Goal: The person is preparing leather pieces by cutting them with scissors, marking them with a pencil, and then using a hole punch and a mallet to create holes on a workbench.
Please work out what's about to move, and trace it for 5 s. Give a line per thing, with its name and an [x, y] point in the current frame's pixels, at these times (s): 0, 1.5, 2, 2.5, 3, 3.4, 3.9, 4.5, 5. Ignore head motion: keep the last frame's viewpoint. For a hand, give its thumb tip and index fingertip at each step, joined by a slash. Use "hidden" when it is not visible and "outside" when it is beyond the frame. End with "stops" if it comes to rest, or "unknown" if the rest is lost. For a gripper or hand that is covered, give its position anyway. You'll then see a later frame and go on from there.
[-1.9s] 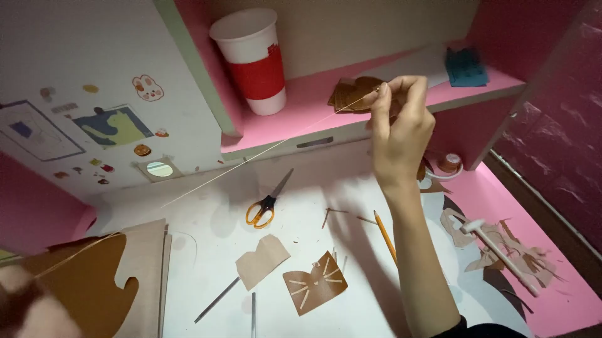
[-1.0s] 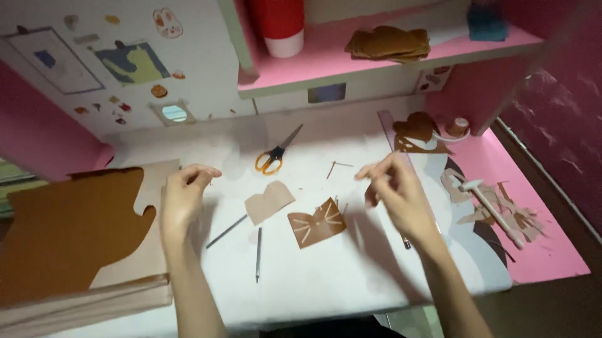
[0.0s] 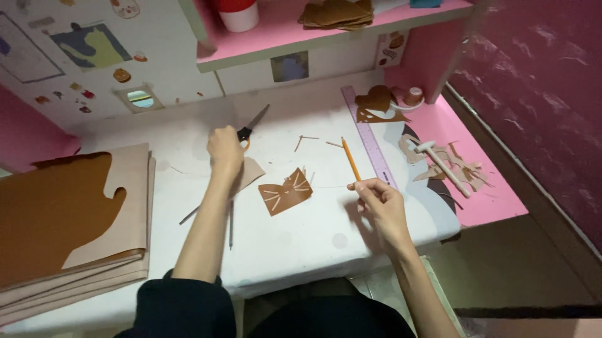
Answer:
orange-handled scissors: [245, 132] [349, 226] [349, 226] [351, 227] [352, 227] [351, 228] [351, 228] [309, 204] [240, 139]
thin beige thread: [263, 182] [270, 184] [270, 184] [270, 184] [270, 186] [269, 186] [270, 187] [269, 191] [272, 195]
left hand: [230, 146]/[232, 142] [356, 250]/[359, 248] [355, 251]/[359, 248] [358, 251]/[359, 250] [357, 253]/[359, 252] [357, 253]/[359, 251] [357, 253]/[359, 251] [313, 225]/[317, 227] [246, 148]/[251, 153]
right hand: [356, 185]/[350, 187] [363, 184]/[360, 188] [362, 184]/[360, 189] [361, 185]/[360, 189] [363, 186]/[361, 190] [361, 187]/[359, 190] [361, 187]/[359, 191] [355, 193]/[351, 200] [269, 252]/[270, 234]

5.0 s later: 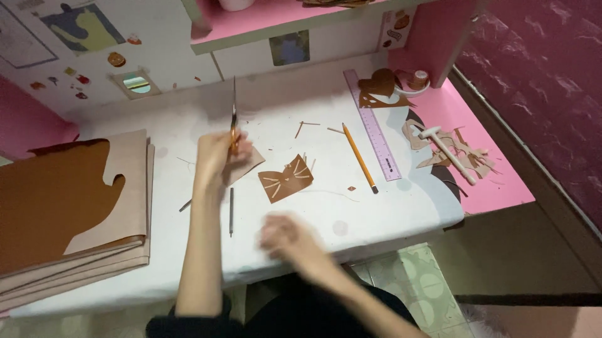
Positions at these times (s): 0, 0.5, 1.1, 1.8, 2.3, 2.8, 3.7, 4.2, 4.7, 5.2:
orange-handled scissors: [234, 122] [231, 110] [165, 182] [157, 189] stops
thin beige thread: [269, 181] [269, 181] [267, 184] [250, 194] [240, 189] [244, 198] stops
left hand: [242, 132]/[247, 137] [237, 126]/[237, 129] [187, 201]/[181, 195] [252, 200]/[271, 205] [262, 219]/[265, 195] [259, 218]/[266, 217] [269, 214]/[282, 223] [267, 216]/[278, 219] [269, 217]/[282, 221] [266, 214]/[276, 222]
right hand: [265, 237]/[266, 219] outside/[243, 324] [343, 206]/[353, 208] [299, 198]/[283, 215] [286, 213]/[274, 200] [275, 216]/[275, 222] [280, 218]/[276, 218] [275, 219]/[272, 222] [271, 222]/[272, 225] [278, 224]/[277, 224]

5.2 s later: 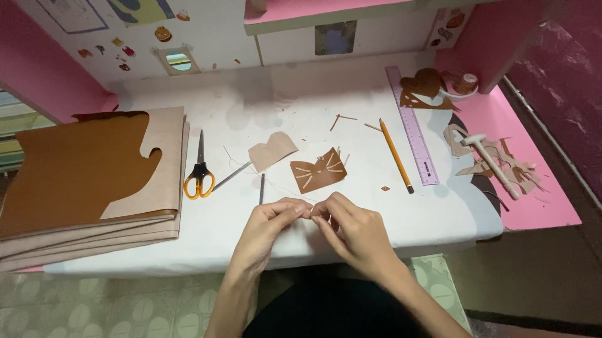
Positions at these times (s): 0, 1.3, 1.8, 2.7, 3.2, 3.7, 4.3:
thin beige thread: [277, 187] [279, 186] [280, 187] [280, 186] [275, 182] [267, 180] [271, 190]
left hand: [304, 206]/[313, 216] [311, 214]/[312, 210] [301, 207]/[306, 205] [307, 209]/[307, 212] [309, 210]/[311, 222] [317, 207]/[323, 218] [316, 207]/[331, 217]
right hand: [316, 218]/[315, 217] [321, 218]/[318, 217] [326, 218]/[326, 216] [330, 212]/[329, 213] [328, 219]/[326, 217] [325, 217]/[325, 213] [331, 212]/[329, 212]

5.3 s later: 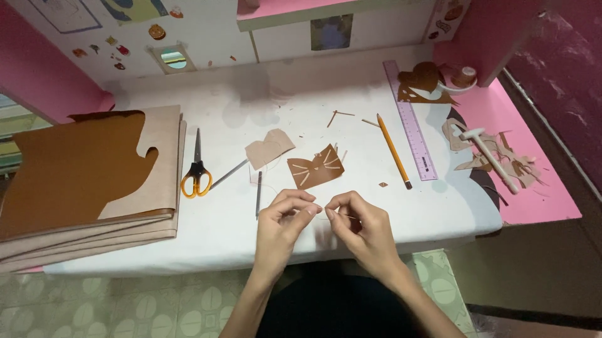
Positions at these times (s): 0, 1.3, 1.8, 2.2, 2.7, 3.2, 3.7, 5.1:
thin beige thread: [268, 187] [269, 186] [270, 186] [270, 186] [271, 186] [272, 186] [273, 187] [285, 197]
left hand: [315, 207]/[320, 211] [316, 210]/[325, 212] [317, 209]/[323, 216] [310, 205]/[316, 211] [308, 204]/[314, 207] [304, 201]/[312, 205] [320, 207]/[324, 212] [198, 194]/[198, 195]
right hand: [329, 213]/[331, 216] [331, 214]/[331, 214] [329, 216]/[327, 213] [332, 215]/[332, 214] [338, 210]/[338, 212] [341, 208]/[338, 213] [342, 208]/[339, 213] [322, 200]/[317, 202]

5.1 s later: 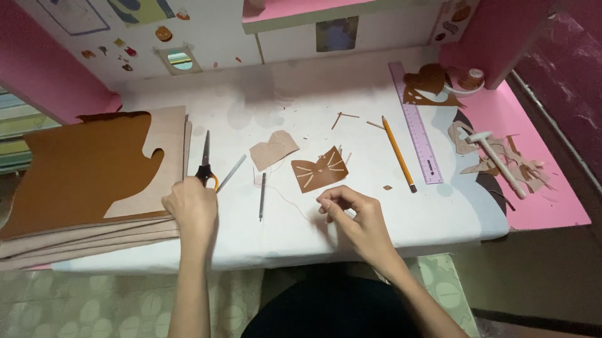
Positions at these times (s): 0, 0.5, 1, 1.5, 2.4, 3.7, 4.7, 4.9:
orange-handled scissors: [204, 171] [255, 180] [321, 200] [324, 202] [318, 205] [207, 168] stops
thin beige thread: [286, 199] [298, 209] [289, 202] [290, 202] [291, 204] [302, 209] [330, 207] [335, 205]
left hand: [201, 195]/[202, 195] [276, 209]/[267, 202] [322, 233]/[312, 207] [317, 231]/[312, 226] [319, 228]/[324, 225] [339, 245]/[356, 241] [272, 204]/[271, 204] [270, 201]/[267, 203]
right hand: [323, 202]/[318, 204] [337, 181]/[330, 179] [342, 173]/[333, 174] [344, 174]/[336, 176] [342, 175]/[336, 174] [363, 174]/[358, 175] [427, 181]/[417, 194] [440, 186]/[429, 190]

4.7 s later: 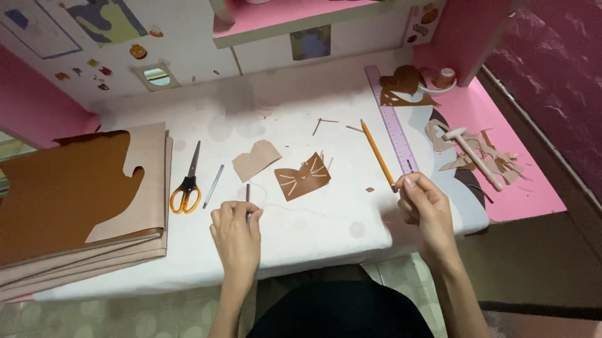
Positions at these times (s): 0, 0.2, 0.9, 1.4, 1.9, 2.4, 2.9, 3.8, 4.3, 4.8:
thin beige thread: [315, 211] [320, 209] [380, 208] [378, 210] [237, 220] [227, 216] [229, 204] [228, 203] stops
left hand: [257, 212]/[256, 213] [255, 210]/[253, 212] [308, 233]/[294, 220] [302, 212]/[308, 217] [46, 229]/[62, 227] [166, 192]/[155, 184] [317, 200]/[316, 197] [310, 195]/[312, 192] [288, 173]/[289, 174] [286, 174]/[288, 174]
right hand: [406, 179]/[397, 192] [419, 183]/[410, 187] [303, 237]/[286, 212] [308, 232]/[320, 245] [386, 191]/[384, 197] [369, 185]/[370, 186] [324, 189]/[320, 201] [316, 192]/[311, 199] [313, 188]/[314, 187] [306, 192]/[303, 183]

